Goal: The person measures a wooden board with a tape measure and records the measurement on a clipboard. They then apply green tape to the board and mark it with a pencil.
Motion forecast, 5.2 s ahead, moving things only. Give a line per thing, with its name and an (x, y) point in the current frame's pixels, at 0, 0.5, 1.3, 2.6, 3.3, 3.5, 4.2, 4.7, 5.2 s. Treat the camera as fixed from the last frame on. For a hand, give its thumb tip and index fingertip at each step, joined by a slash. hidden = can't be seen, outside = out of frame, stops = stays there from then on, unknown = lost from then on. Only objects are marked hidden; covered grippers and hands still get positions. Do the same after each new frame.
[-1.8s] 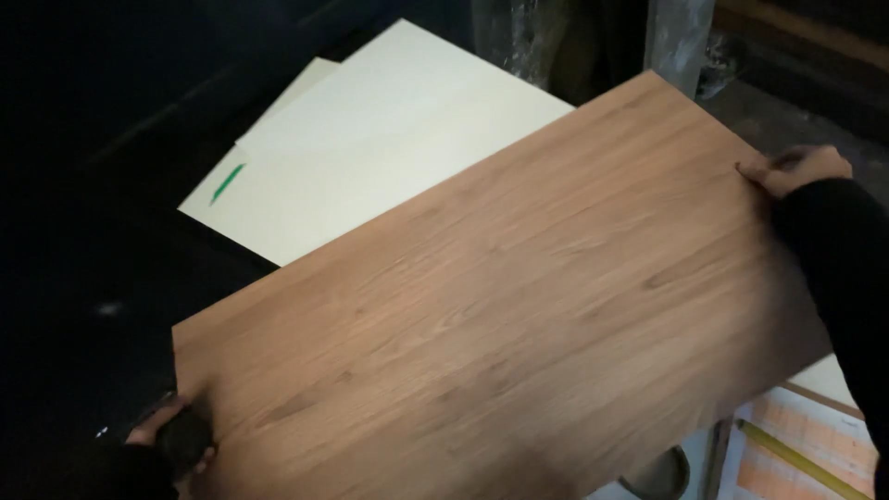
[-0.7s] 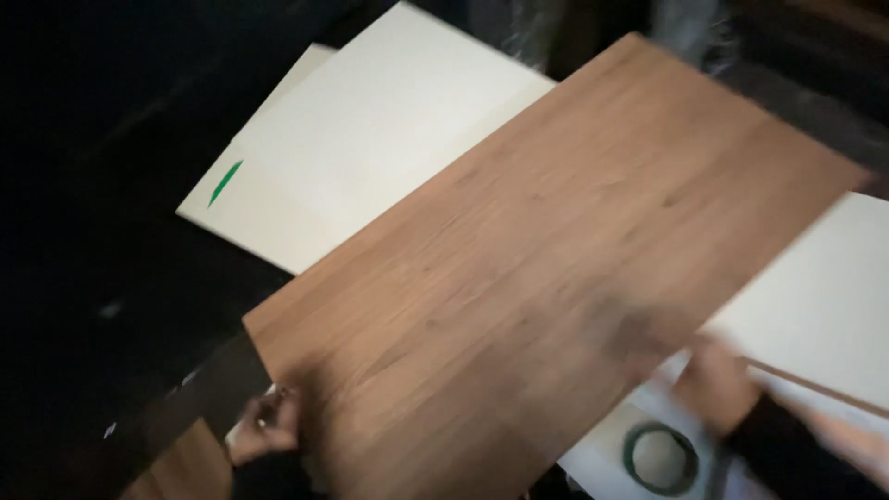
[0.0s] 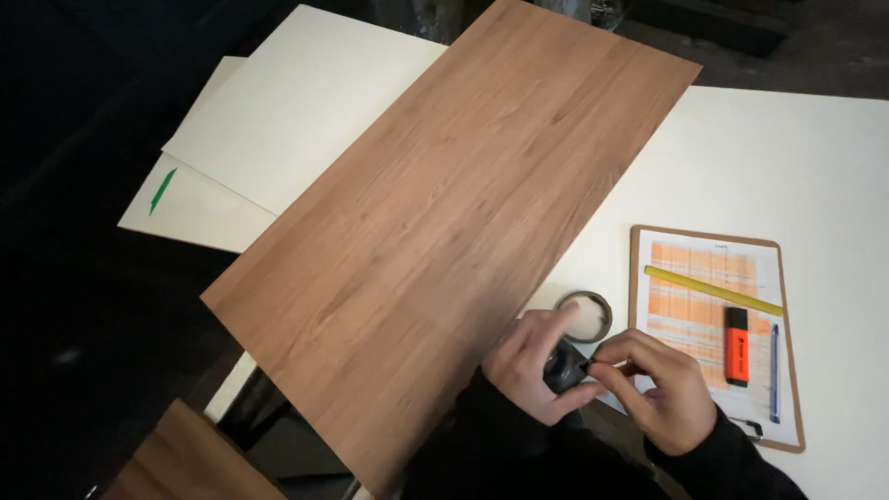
black tape measure: (563, 365) (467, 345) (504, 256) (510, 246) (344, 442) (344, 452) (334, 460) (382, 414) (455, 334)
left hand: (599, 395)/(569, 313) (486, 335)/(459, 334) (504, 261)/(473, 270) (498, 263)/(481, 280) (364, 429)/(344, 440) (365, 432)/(349, 446) (360, 433)/(348, 451) (393, 403)/(361, 399) (421, 324)/(402, 302)
right hand: (598, 371)/(601, 363) (862, 124)/(798, 148) (601, 123)/(614, 135) (603, 127)/(620, 127) (576, 195)/(565, 183) (553, 246)/(541, 231) (533, 281)/(519, 259) (557, 364)/(551, 334) (697, 435)/(703, 409)

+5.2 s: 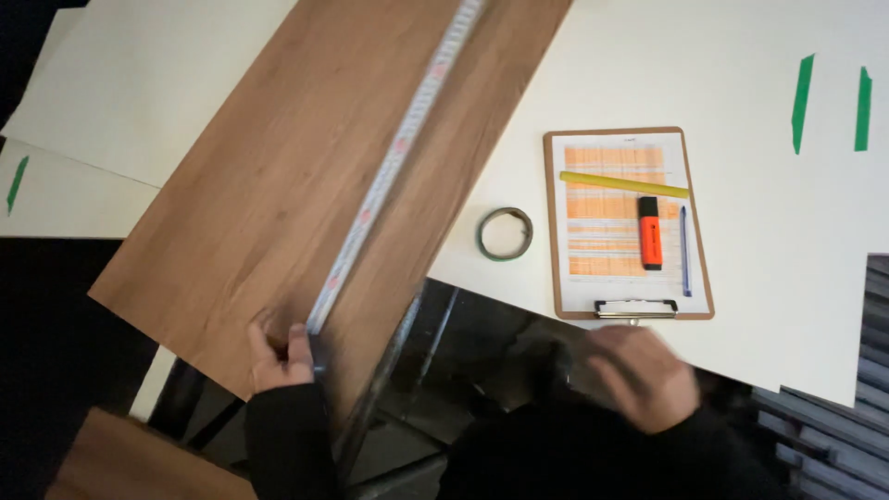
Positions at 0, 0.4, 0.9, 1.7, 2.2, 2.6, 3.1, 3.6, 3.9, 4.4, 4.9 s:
black tape measure: (294, 353) (311, 298) (322, 261) (304, 199) stops
blue ballpoint pen: (685, 250) (685, 250) (685, 250) (719, 264) (725, 290) (777, 340) (668, 343) (686, 349) (679, 336) (705, 341) (691, 338)
orange highlighter: (650, 233) (650, 233) (650, 233) (650, 233) (717, 260) (705, 201) stops
left hand: (297, 327)/(271, 309) (306, 271)/(256, 262) (322, 253)/(273, 229) (560, 344)/(546, 294) (547, 360)/(552, 304) (537, 354)/(545, 301) stops
right hand: (595, 363)/(599, 336) (709, 297)/(722, 280) (707, 301)/(727, 296) (721, 292)/(726, 309) (694, 299)/(724, 323) (770, 369)/(724, 392) (669, 349)/(673, 350) (685, 338)/(679, 340) (672, 331)/(672, 328) (690, 331)/(688, 320) (653, 310)/(656, 308)

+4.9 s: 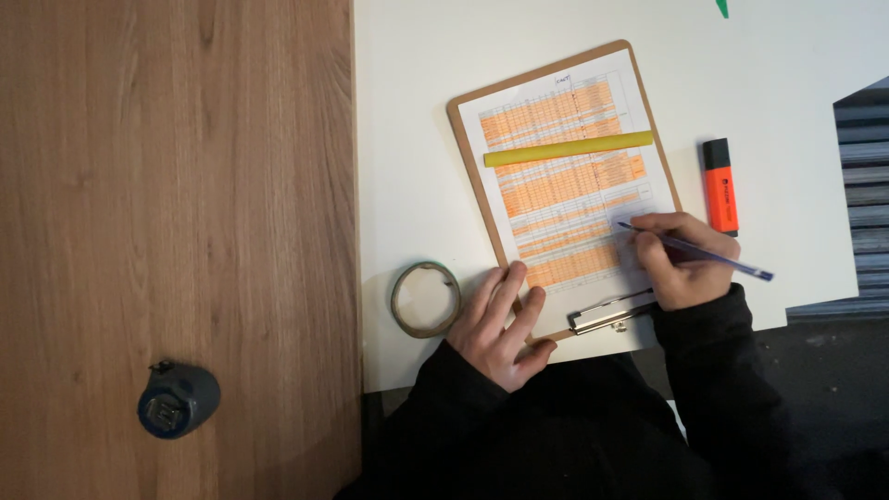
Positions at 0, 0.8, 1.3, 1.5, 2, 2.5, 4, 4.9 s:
blue ballpoint pen: (696, 250) (685, 244) (682, 241) (682, 238) (732, 146) (685, 179) (608, 158) (608, 158)
roll of green tape: (425, 299) (425, 299) (425, 299) (425, 299) (425, 299) (425, 299) (425, 299) (319, 260)
left hand: (548, 345)/(536, 293) (550, 345)/(538, 292) (547, 341)/(535, 288) (547, 339)/(535, 288) (542, 339)/(531, 285) (539, 331)/(528, 278) (497, 332)/(473, 365) (366, 256)/(343, 244)
right hand: (642, 234)/(644, 230) (627, 231)/(633, 225) (621, 227)/(628, 222) (622, 226)/(628, 220) (691, 176)/(692, 197) (661, 204)/(671, 233) (648, 186)/(675, 201) (603, 228)/(627, 226)

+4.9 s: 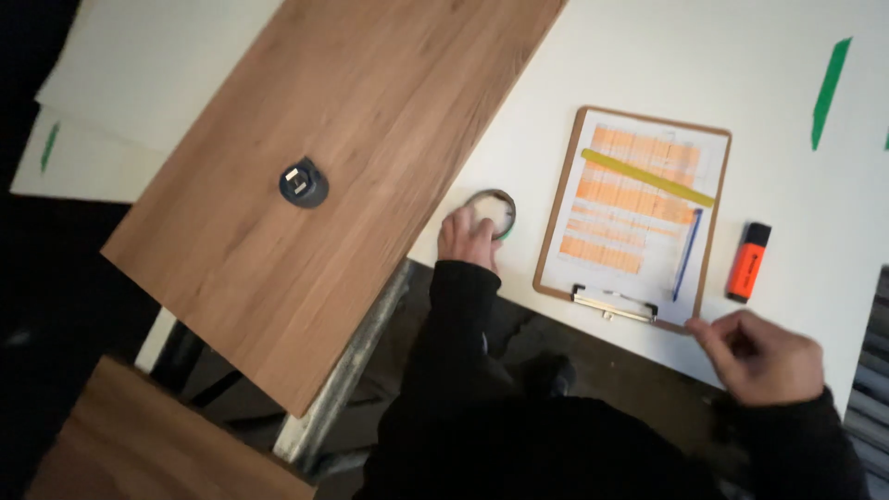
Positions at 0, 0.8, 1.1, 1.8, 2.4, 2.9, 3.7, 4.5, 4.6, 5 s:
roll of green tape: (489, 215) (840, 300) (873, 334) outside (863, 435) (851, 450) (876, 431) (859, 399) (851, 397) (840, 385)
left hand: (499, 245)/(490, 227) (757, 349)/(736, 317) (779, 378)/(773, 333) (794, 411)/(875, 401) (765, 414)/(794, 393) (775, 414)/(809, 394) (751, 358)/(750, 358) (766, 335)/(748, 316) (761, 331)/(739, 321) (762, 307)/(739, 305)
right hand: (698, 327)/(719, 338) (759, 336)/(770, 320) (778, 357)/(784, 339) (855, 383)/(814, 374) (805, 353)/(773, 366) (800, 350)/(771, 366) (807, 355)/(787, 331) (748, 411)/(755, 396) (739, 411)/(751, 394) (722, 388)/(717, 395)

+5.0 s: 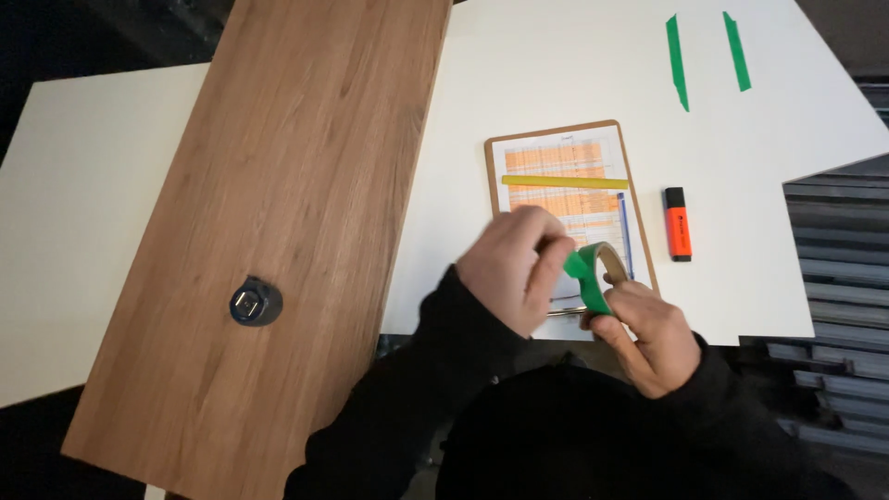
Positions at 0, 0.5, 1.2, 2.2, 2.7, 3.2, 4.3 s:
roll of green tape: (603, 281) (594, 288) (600, 289) (624, 298) (631, 300) (630, 304) (613, 302)
left hand: (569, 247)/(556, 251) (553, 232)/(535, 237) (571, 251)/(552, 249) (592, 259)/(568, 185) (595, 298)/(591, 271) (588, 302)/(575, 279) (588, 297)/(585, 296)
right hand: (596, 319)/(599, 326) (605, 321)/(599, 338) (632, 314)/(612, 340) (681, 323)/(656, 352) (679, 324)/(636, 340) (677, 328)/(644, 353) (651, 332)/(633, 353)

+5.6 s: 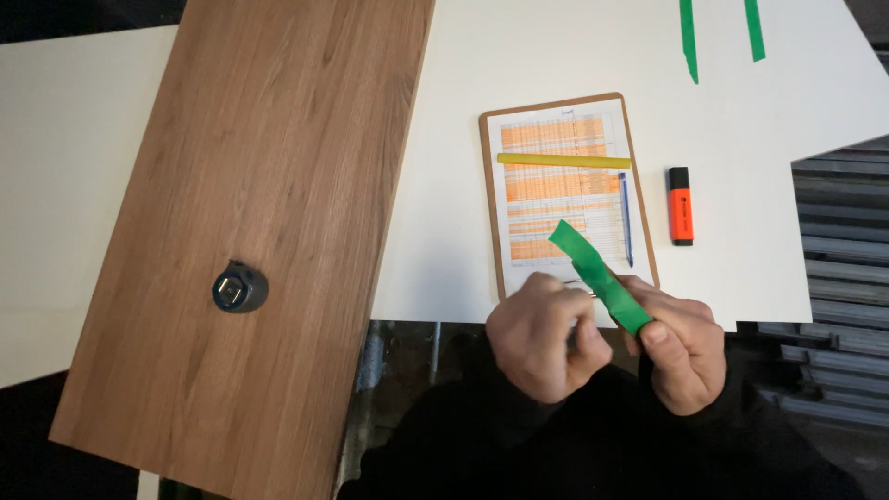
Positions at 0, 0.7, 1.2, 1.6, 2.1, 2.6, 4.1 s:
roll of green tape: (615, 294) (633, 300) (636, 300) (634, 298) (638, 301) (630, 299) (606, 289)
left hand: (589, 308)/(589, 303) (620, 298)/(604, 275) (627, 300)/(603, 288) (625, 300)/(607, 283) (625, 305)/(610, 290) (601, 282)/(591, 273) (568, 245)/(569, 244)
right hand: (654, 327)/(633, 345) (669, 333)/(628, 328) (673, 337)/(622, 312) (670, 339)/(621, 318) (670, 340)/(628, 330) (671, 334)/(636, 338) (642, 304)/(638, 324)

